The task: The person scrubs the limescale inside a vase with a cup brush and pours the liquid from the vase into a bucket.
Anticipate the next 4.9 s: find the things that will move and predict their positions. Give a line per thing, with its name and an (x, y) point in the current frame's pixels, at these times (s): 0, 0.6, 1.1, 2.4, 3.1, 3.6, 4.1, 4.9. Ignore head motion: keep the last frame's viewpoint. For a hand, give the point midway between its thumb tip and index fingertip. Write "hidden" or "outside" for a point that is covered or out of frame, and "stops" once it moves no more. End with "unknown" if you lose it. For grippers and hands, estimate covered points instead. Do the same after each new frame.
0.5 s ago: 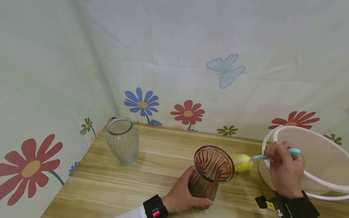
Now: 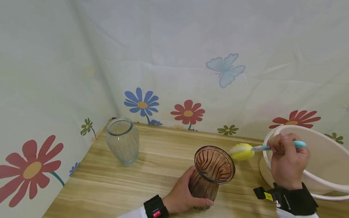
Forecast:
cup brush with yellow sponge head and blue-white handle: (260, 148) (251, 150) (257, 162) hidden hidden hidden hidden (228, 165)
right hand: (282, 142) (267, 145) (276, 153) unknown

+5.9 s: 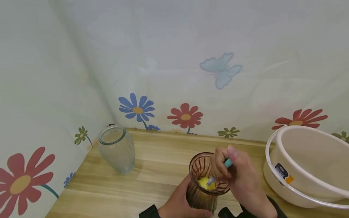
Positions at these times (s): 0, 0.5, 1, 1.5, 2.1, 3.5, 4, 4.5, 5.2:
cup brush with yellow sponge head and blue-white handle: (213, 179) (212, 181) (211, 181) (210, 181) (215, 171) (214, 175) (209, 179) (206, 180) (209, 184)
right hand: (226, 160) (217, 162) (217, 161) (217, 160) (220, 146) (238, 154) (222, 160) (211, 161) (221, 171)

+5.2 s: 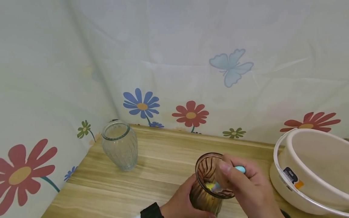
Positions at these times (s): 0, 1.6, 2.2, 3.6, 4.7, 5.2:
cup brush with yellow sponge head and blue-white handle: (217, 186) (221, 183) (213, 183) (215, 180) (234, 175) (236, 176)
right hand: (231, 172) (243, 173) (223, 171) (210, 158) (270, 156) (278, 158)

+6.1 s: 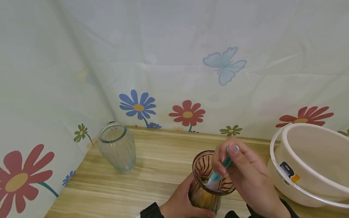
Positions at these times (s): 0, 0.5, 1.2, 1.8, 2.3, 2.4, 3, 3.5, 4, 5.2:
cup brush with yellow sponge head and blue-white handle: (217, 176) (218, 174) (221, 175) (224, 172) (227, 173) (223, 173) (215, 175) (217, 174) (223, 173) (216, 174)
right hand: (228, 153) (223, 153) (237, 146) (254, 149) (253, 150) (245, 149) (217, 157) (220, 152) (242, 150) (214, 160)

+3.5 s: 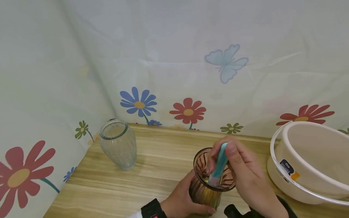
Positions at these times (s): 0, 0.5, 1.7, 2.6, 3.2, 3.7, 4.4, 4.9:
right hand: (221, 150) (244, 147) (215, 157) (242, 156) (239, 154) (215, 156) (207, 156) unknown

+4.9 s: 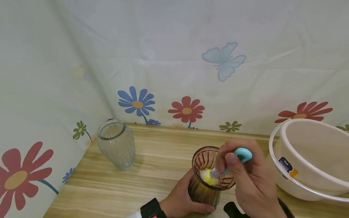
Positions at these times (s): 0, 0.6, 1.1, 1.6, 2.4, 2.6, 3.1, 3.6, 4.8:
cup brush with yellow sponge head and blue-white handle: (216, 172) (223, 173) (214, 173) (212, 173) (220, 174) (224, 173) (226, 172) (211, 174) (217, 175)

